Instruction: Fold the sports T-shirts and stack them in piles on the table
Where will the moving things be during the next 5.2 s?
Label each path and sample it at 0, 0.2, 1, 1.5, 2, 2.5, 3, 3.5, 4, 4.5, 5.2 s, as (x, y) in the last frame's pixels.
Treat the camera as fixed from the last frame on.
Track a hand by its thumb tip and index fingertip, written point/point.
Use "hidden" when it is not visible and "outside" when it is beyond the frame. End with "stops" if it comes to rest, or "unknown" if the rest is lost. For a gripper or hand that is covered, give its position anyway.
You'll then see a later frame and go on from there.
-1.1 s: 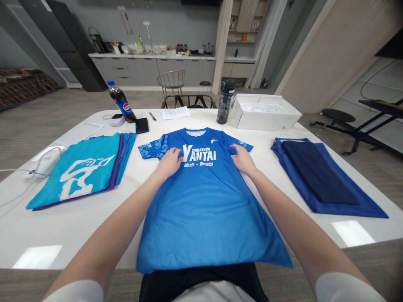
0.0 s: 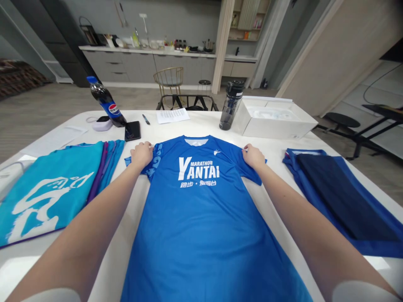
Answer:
blue marathon T-shirt: (201, 200) (201, 199) (206, 180) (203, 181) (201, 192) (205, 205) (206, 207) (206, 204) (206, 204) (207, 200) (207, 197)
left hand: (153, 148)/(150, 146) (154, 146)/(153, 149) (198, 155)/(196, 146) (199, 171)/(195, 159) (196, 225)/(203, 208) outside/(217, 276) (182, 278)/(186, 240) (198, 238)/(200, 211) (208, 242)/(208, 213) (202, 215)/(199, 192) (201, 177)/(195, 164)
right hand: (243, 150)/(245, 149) (243, 148)/(244, 150) (225, 146)/(228, 141) (211, 172)/(213, 160) (213, 227)/(204, 210) (229, 290)/(214, 268) (252, 266)/(245, 232) (226, 236)/(222, 210) (219, 236)/(216, 209) unknown

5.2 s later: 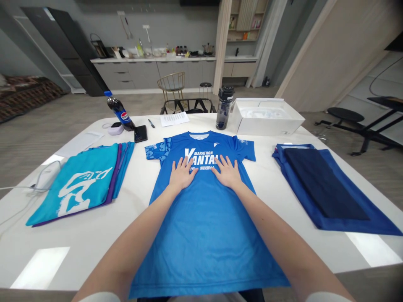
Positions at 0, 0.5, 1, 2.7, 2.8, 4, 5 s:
blue marathon T-shirt: (203, 186) (201, 186) (202, 182) (205, 173) (202, 175) (193, 181) (194, 190)
left hand: (198, 169)/(193, 159) (169, 152)/(158, 148) (193, 147)/(193, 141) (215, 125)/(216, 127) (207, 126)/(208, 132) (180, 141)/(181, 137) (197, 158)/(198, 154)
right hand: (212, 168)/(215, 158) (212, 167)/(215, 157) (244, 145)/(246, 144) (213, 120)/(216, 126) (199, 123)/(200, 128) (205, 134)/(207, 133) (216, 188)/(216, 183)

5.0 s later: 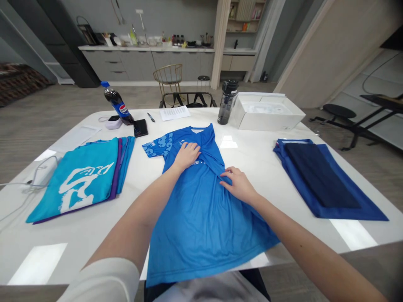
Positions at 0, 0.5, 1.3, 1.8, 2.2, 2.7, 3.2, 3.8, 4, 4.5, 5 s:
blue marathon T-shirt: (198, 185) (200, 190) (197, 195) (197, 203) (195, 204) (194, 191) (191, 181) (194, 178) (193, 179) (190, 178) (197, 175)
left hand: (201, 153)/(201, 149) (218, 178)/(219, 177) (218, 226)/(225, 223) (224, 253)/(229, 250) (211, 268)/(215, 263) (206, 206)/(207, 203) (189, 141)/(185, 138) (181, 133)/(179, 134) (167, 137)/(162, 135) (147, 142)/(147, 146) (201, 119)/(203, 123)
right hand: (221, 182)/(220, 177) (252, 210)/(257, 212) (239, 255)/(242, 252) (236, 274)/(240, 255) (245, 280)/(243, 273) (230, 218)/(231, 221) (211, 135)/(211, 128) (210, 127)/(210, 128) (205, 127)/(204, 125) (172, 134)/(170, 134) (199, 125)/(198, 125)

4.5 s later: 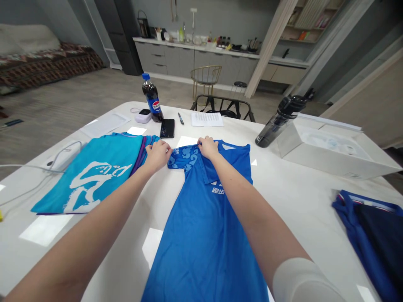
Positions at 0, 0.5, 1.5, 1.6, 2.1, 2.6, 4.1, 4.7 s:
blue marathon T-shirt: (209, 206) (221, 210) (222, 206) (223, 208) (226, 209) (226, 216) (232, 252) (238, 266)
left hand: (171, 149)/(170, 152) (247, 143)/(247, 147) (221, 138)/(221, 140) (219, 138)/(219, 138) (229, 171)/(230, 163) (220, 191)/(218, 182) outside outside
right hand: (200, 145)/(198, 144) (235, 143)/(233, 142) (251, 157)/(254, 168) (250, 154)/(253, 163) (236, 179)/(234, 176) (243, 202)/(241, 190) (237, 270)/(228, 258) outside

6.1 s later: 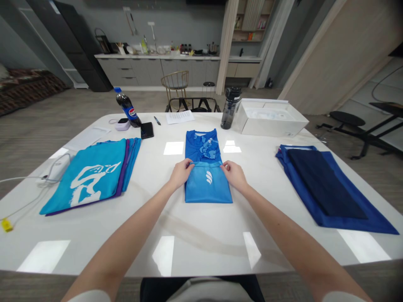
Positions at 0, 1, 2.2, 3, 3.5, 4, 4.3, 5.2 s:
blue marathon T-shirt: (205, 168) (202, 146) (200, 148) (202, 154) (202, 160) (201, 157) (202, 159) (206, 191)
left hand: (193, 165)/(194, 165) (189, 128)/(190, 124) (203, 149)/(200, 143) (205, 162)/(204, 154) (205, 177)/(202, 164) (186, 177)/(188, 173) (185, 180)/(187, 183) (191, 197)/(186, 199)
right hand: (222, 166)/(222, 168) (215, 129)/(217, 130) (205, 151)/(205, 144) (208, 161)/(207, 152) (208, 174)/(209, 163) (221, 171)/(224, 172) (223, 177)/(224, 180) (224, 192)/(229, 195)

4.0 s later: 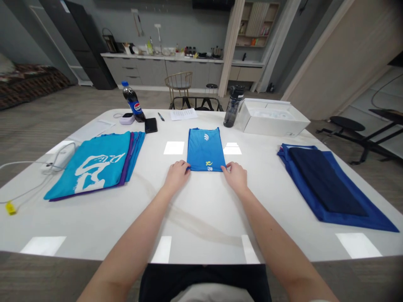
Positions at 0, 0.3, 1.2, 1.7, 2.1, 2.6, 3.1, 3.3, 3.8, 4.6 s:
blue marathon T-shirt: (206, 149) (206, 151) (210, 182) (210, 184) (212, 185) (237, 198) outside outside (342, 186) (339, 182)
left hand: (188, 171)/(191, 168) (187, 174)/(189, 177) (193, 190)/(189, 192) (195, 156)/(192, 150) (196, 155)/(195, 151) (211, 150)/(210, 147) (356, 164)/(344, 163) outside (299, 154)/(292, 150) (203, 167)/(207, 166)
right hand: (224, 166)/(226, 168) (225, 173)/(226, 176) (226, 187)/(230, 190) (222, 158)/(227, 157) (224, 155)/(225, 155) (253, 162)/(252, 159) outside outside (344, 156)/(350, 153) (215, 172)/(213, 173)

